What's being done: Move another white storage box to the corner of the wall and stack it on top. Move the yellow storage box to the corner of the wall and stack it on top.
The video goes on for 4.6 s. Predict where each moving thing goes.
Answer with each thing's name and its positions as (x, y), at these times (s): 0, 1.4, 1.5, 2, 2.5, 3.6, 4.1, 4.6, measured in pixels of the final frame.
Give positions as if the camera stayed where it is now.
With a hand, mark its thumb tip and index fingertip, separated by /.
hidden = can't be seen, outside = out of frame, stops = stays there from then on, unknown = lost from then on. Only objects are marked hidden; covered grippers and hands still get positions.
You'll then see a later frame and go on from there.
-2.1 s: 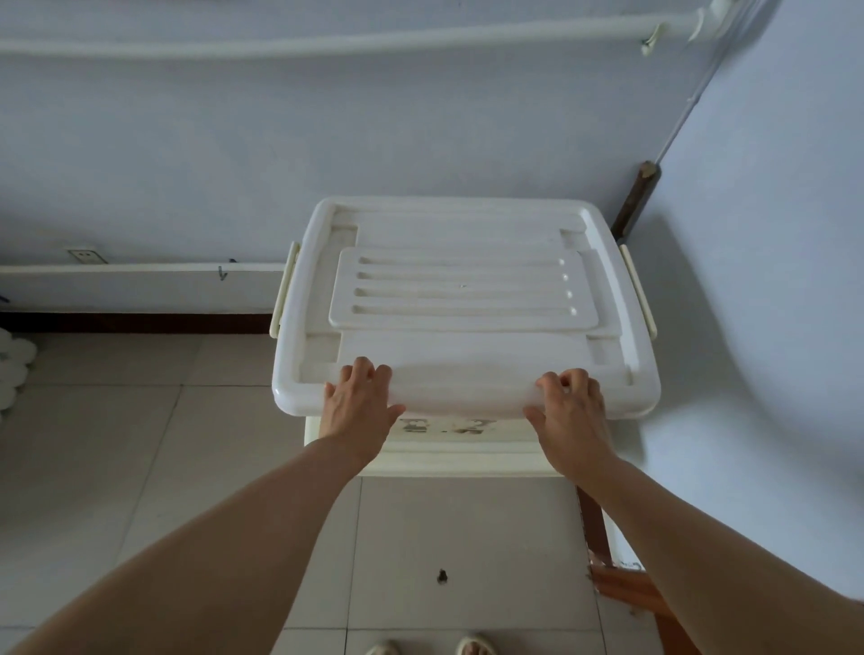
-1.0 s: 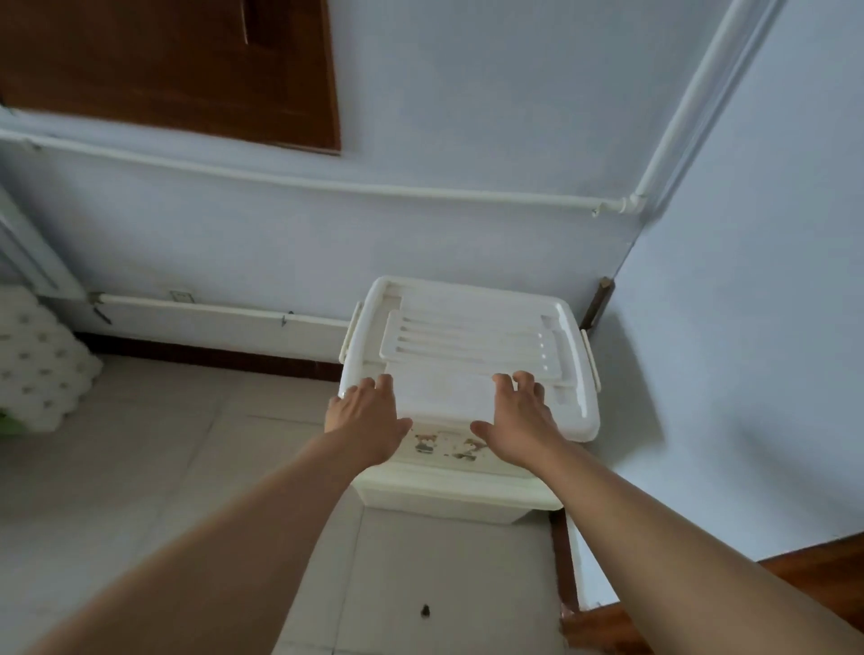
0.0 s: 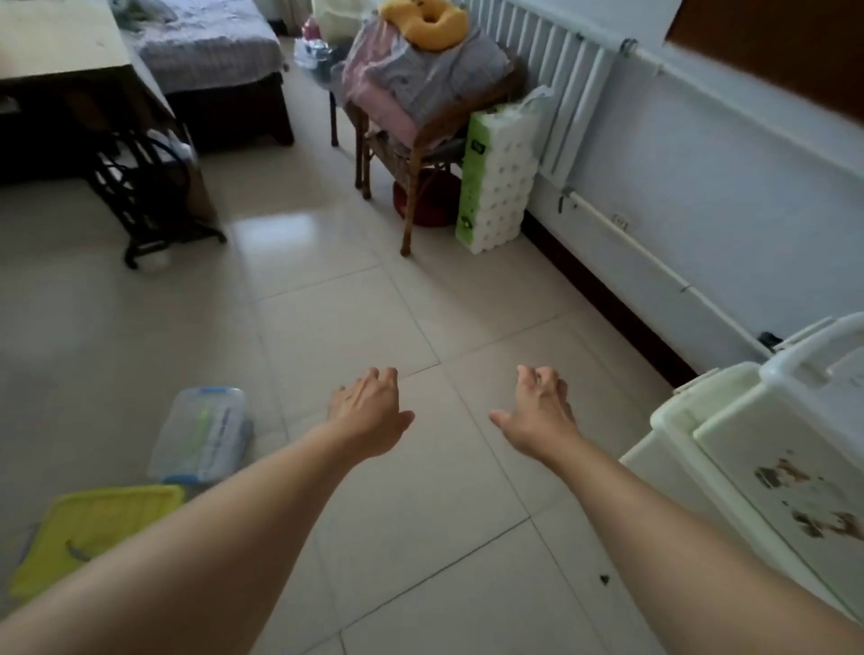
yellow-lidded storage box with blue handle: (95, 537) (95, 537) (95, 537) (95, 537) (106, 532) (190, 424) (405, 401) (768, 390)
left hand: (413, 407)/(391, 376) (1, 530)/outside (3, 532)/outside (39, 536)/(24, 536) (44, 529)/(31, 544) (128, 362)/(114, 383) (333, 299)/(315, 313) (673, 262)/(629, 274)
right hand: (489, 405)/(522, 368) (87, 509)/(117, 482) (90, 522)/(121, 498) (154, 521)/(187, 512) (179, 509)/(199, 515) (305, 432)/(330, 452) (569, 446)/(581, 479) outside

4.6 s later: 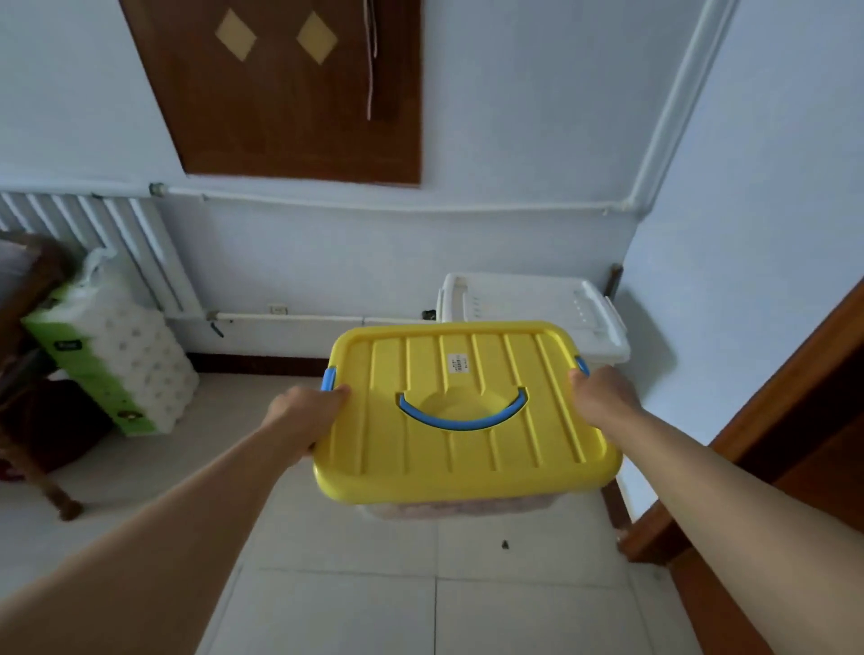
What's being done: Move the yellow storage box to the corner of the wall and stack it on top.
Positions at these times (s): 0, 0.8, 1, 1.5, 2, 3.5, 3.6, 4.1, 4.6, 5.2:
yellow-lidded storage box with blue handle: (463, 415) (552, 271) (545, 268) (533, 275) (532, 283) (536, 269) (537, 268) (541, 278) (541, 278) hidden
left hand: (347, 385)/(328, 409) (489, 241)/(473, 260) (489, 238)/(474, 256) (485, 251)/(469, 267) (484, 259)/(468, 275) (521, 283)/(510, 261) (523, 282)/(511, 261) (537, 310)/(511, 281) (474, 384)/(426, 352) outside
right hand: (576, 368)/(587, 388) (625, 245)/(632, 261) (611, 243)/(618, 259) (589, 251)/(597, 263) (587, 256)/(593, 270) (554, 284)/(556, 264) (556, 285)/(558, 267) (557, 303)/(555, 279) (498, 348)/(482, 317) outside

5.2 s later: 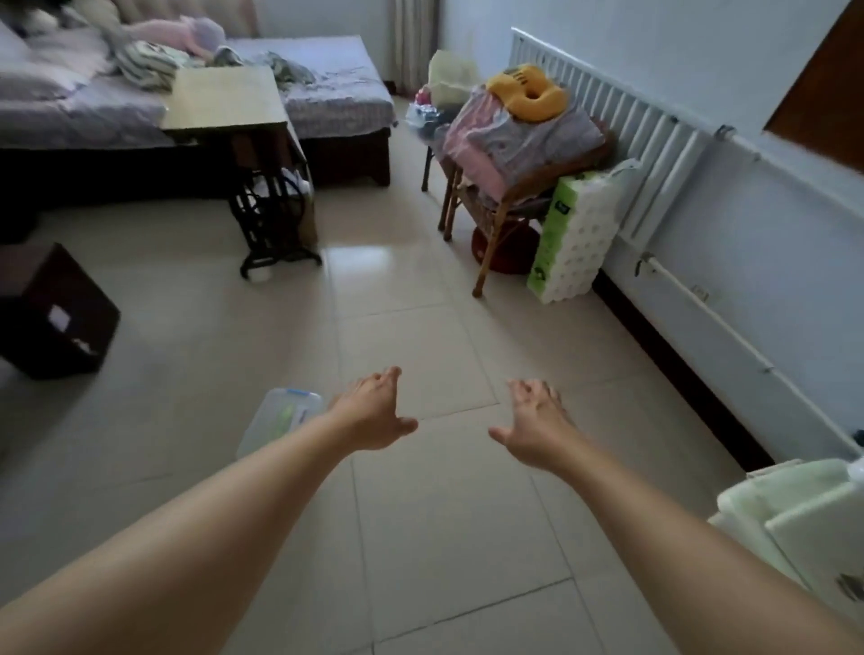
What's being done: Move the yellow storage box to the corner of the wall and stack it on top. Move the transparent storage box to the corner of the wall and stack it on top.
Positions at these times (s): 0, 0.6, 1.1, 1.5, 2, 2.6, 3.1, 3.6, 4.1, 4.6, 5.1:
transparent storage box with green handle: (281, 421) (281, 421) (281, 421) (281, 421) (281, 421) (283, 420) (273, 367) (288, 303) (416, 276) (690, 347) outside
left hand: (417, 418)/(395, 364) (261, 365)/(245, 343) (221, 353)/(212, 345) (246, 387)/(231, 391) (265, 444)/(253, 463) (259, 440)/(241, 458) (239, 377)/(216, 388) (247, 295)/(228, 296) (374, 243)/(357, 243) (646, 283)/(614, 277) outside
right hand: (487, 421)/(514, 379) (312, 357)/(332, 336) (255, 345)/(273, 333) (272, 365)/(280, 358) (292, 398)/(295, 384) (294, 394)/(308, 384) (297, 341)/(320, 336) (324, 285)/(354, 290) (465, 264)/(499, 284) (797, 341)/(860, 388) outside

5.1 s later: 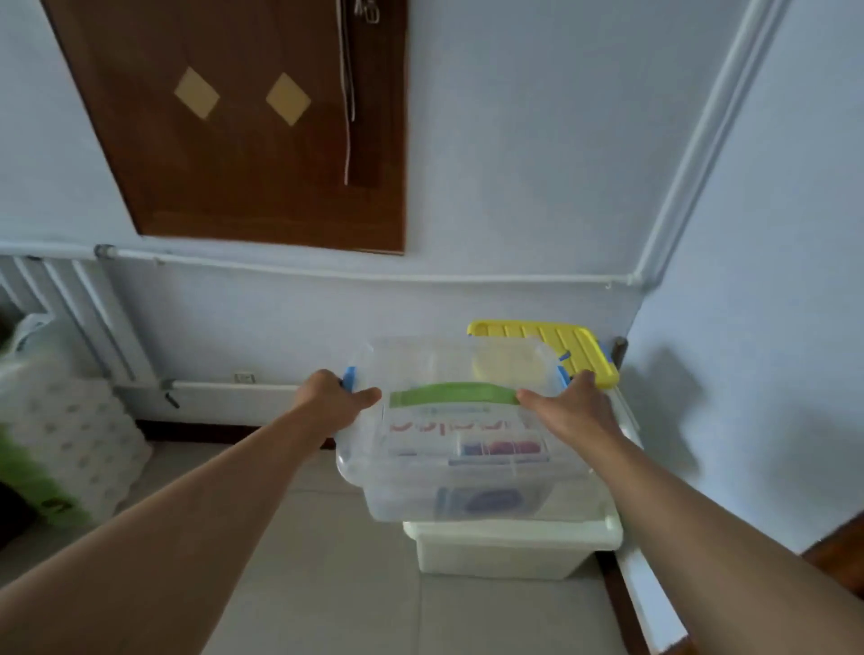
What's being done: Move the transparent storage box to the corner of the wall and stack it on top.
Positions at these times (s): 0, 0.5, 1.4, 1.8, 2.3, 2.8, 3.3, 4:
transparent storage box with green handle: (462, 425) (555, 327) (544, 314) (551, 306) stops
left hand: (380, 388)/(351, 400) (500, 294)/(476, 303) (493, 289)/(475, 293) (550, 313)/(529, 287) (545, 318)/(531, 290) (543, 319)/(530, 289) (544, 321)/(531, 290) (554, 327)/(522, 285)
right hand: (518, 387)/(572, 380) (601, 295)/(640, 293) (582, 289)/(612, 291) (573, 316)/(577, 281) (584, 328)/(576, 290) (583, 327)/(574, 289) (584, 328)/(576, 290) (582, 330)/(592, 284)

